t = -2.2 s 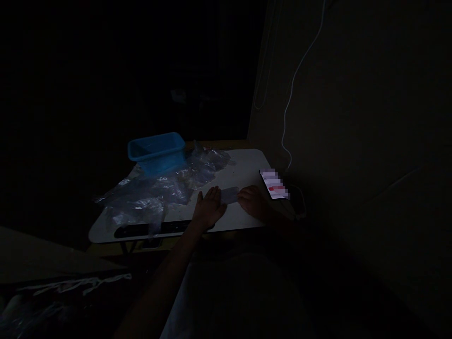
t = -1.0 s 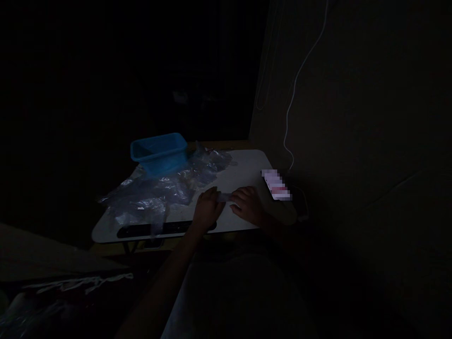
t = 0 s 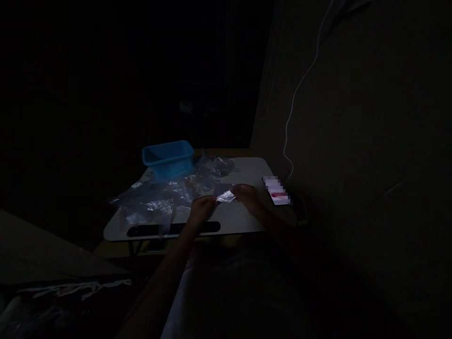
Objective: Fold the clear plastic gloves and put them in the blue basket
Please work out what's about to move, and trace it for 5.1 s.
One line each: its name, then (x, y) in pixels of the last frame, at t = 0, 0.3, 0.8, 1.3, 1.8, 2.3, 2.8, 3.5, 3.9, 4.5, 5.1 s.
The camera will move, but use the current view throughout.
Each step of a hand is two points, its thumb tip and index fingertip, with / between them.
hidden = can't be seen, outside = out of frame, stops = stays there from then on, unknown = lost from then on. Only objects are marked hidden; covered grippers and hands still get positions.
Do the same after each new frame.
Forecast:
folded clear plastic glove: (225, 193) (221, 190) (202, 167) (192, 153) (172, 155) (172, 164) (173, 166) hidden hidden hidden hidden
clear plastic glove: hidden hidden hidden hidden hidden hidden hidden hidden (202, 179) (213, 183) (218, 186)
left hand: (216, 199)/(217, 201) (214, 196)/(214, 202) (175, 165)/(178, 167) (154, 160)/(155, 160) (155, 167)/(157, 163) unknown
right hand: (232, 188)/(233, 190) (228, 185)/(231, 189) (209, 163)/(214, 168) (196, 149)/(201, 153) (175, 149)/(177, 148) (172, 162)/(172, 161) (171, 162)/(173, 163) (182, 145)/(179, 147) (219, 165)/(214, 165) (221, 189)/(213, 186) (225, 188)/(220, 187)

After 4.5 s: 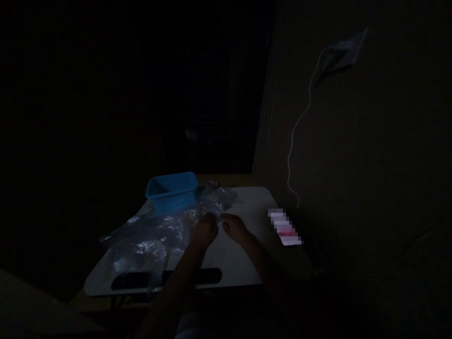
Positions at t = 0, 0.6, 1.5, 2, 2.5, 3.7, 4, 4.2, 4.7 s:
clear plastic glove: (215, 218) (220, 221) (222, 219) (220, 219) (221, 223) (218, 229) (216, 227) (217, 228) (235, 228)
left hand: (214, 226)/(219, 219) (216, 227)/(221, 221) (212, 219)/(214, 221) (211, 219)/(209, 222) (213, 219)/(213, 222) unknown
right hand: (223, 224)/(215, 220) (228, 223)/(222, 221) (234, 212)/(231, 216) (232, 213)/(232, 210) (234, 214)/(232, 221) (226, 220)/(234, 204) (218, 234)/(217, 231) (225, 230)/(222, 231) (258, 211)/(255, 211)

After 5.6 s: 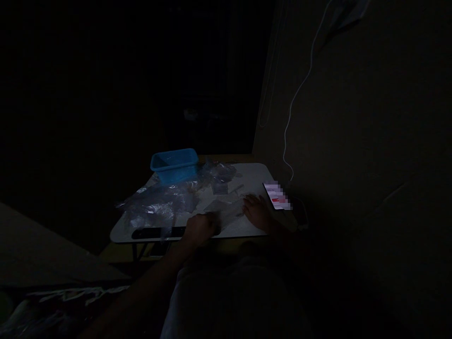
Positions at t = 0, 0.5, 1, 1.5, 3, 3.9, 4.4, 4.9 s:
clear plastic glove: (227, 210) (229, 211) (235, 214) (241, 217) (239, 213) (244, 211) (246, 212) (248, 207)
left hand: (213, 221)/(213, 218) (230, 223)/(236, 216) (232, 225)/(228, 211) (240, 218)/(239, 210) (245, 222)/(238, 209) (246, 220)/(239, 205) (247, 217)/(239, 203) (250, 209)/(242, 197)
right hand: (244, 207)/(242, 201) (239, 219)/(228, 210) (249, 211)/(249, 204) (244, 221)/(244, 209) (233, 203)/(228, 197) (249, 206)/(249, 198) (252, 202)/(250, 193) (255, 201)/(250, 193)

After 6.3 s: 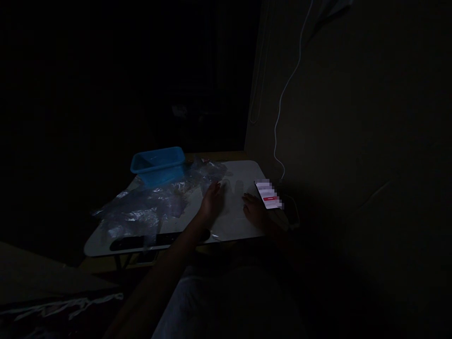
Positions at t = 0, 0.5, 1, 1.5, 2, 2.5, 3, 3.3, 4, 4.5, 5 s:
left hand: (218, 186)/(220, 179) (214, 213)/(221, 206) (216, 212)/(220, 204) (216, 216)/(219, 207) (216, 220)/(219, 211) (212, 226)/(212, 216) (214, 235)/(216, 219) (212, 230)/(217, 218) (212, 198)/(216, 193) (203, 191)/(198, 185) (210, 195)/(213, 192)
right hand: (244, 205)/(240, 198) (244, 206)/(240, 197) (245, 206)/(240, 199) (247, 205)/(242, 198) (248, 207)/(241, 201) (247, 208)/(241, 202) (248, 210)/(241, 204) (252, 215)/(245, 211) (253, 199)/(249, 189) (247, 195)/(242, 183) (251, 194)/(248, 186)

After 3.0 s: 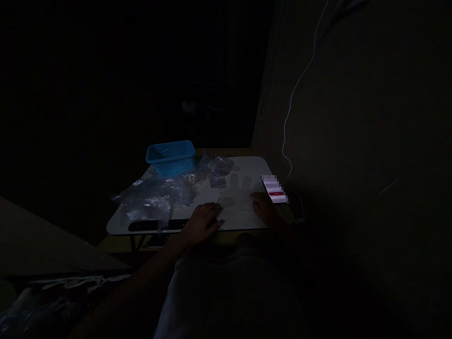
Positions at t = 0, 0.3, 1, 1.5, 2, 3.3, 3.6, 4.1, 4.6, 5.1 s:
left hand: (221, 223)/(223, 210) (220, 219)/(224, 209) (220, 190)/(224, 186) (211, 184)/(207, 178) (218, 188)/(221, 185) (217, 188)/(217, 182) stops
right hand: (255, 203)/(248, 198) (258, 209)/(251, 205) (259, 194)/(256, 185) (254, 190)/(249, 178) (257, 189)/(254, 181) (255, 189)/(253, 182) (255, 188)/(252, 183) (256, 190)/(253, 184) (255, 188)/(253, 177) (255, 188)/(255, 175)

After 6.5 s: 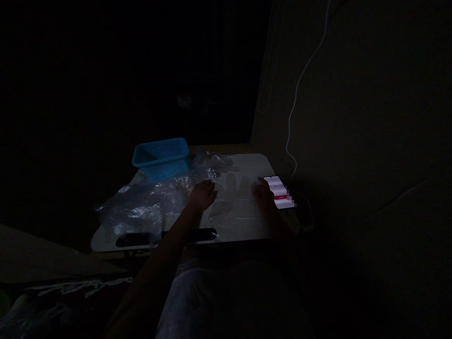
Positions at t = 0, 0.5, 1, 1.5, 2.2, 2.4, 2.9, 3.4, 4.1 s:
left hand: (215, 191)/(214, 184) (215, 192)/(214, 184) (215, 191)/(214, 184) (216, 193)/(214, 184) (216, 193)/(215, 184) (216, 193)/(215, 184) (216, 193)/(215, 183) (216, 190)/(217, 185) (218, 243)/(225, 227)
right hand: (257, 190)/(257, 179) (253, 191)/(253, 181) (254, 192)/(250, 184) (252, 191)/(251, 193) (249, 188)/(244, 183) (247, 193)/(241, 182) (247, 193)/(243, 180) (244, 194)/(240, 191) (258, 238)/(254, 228)

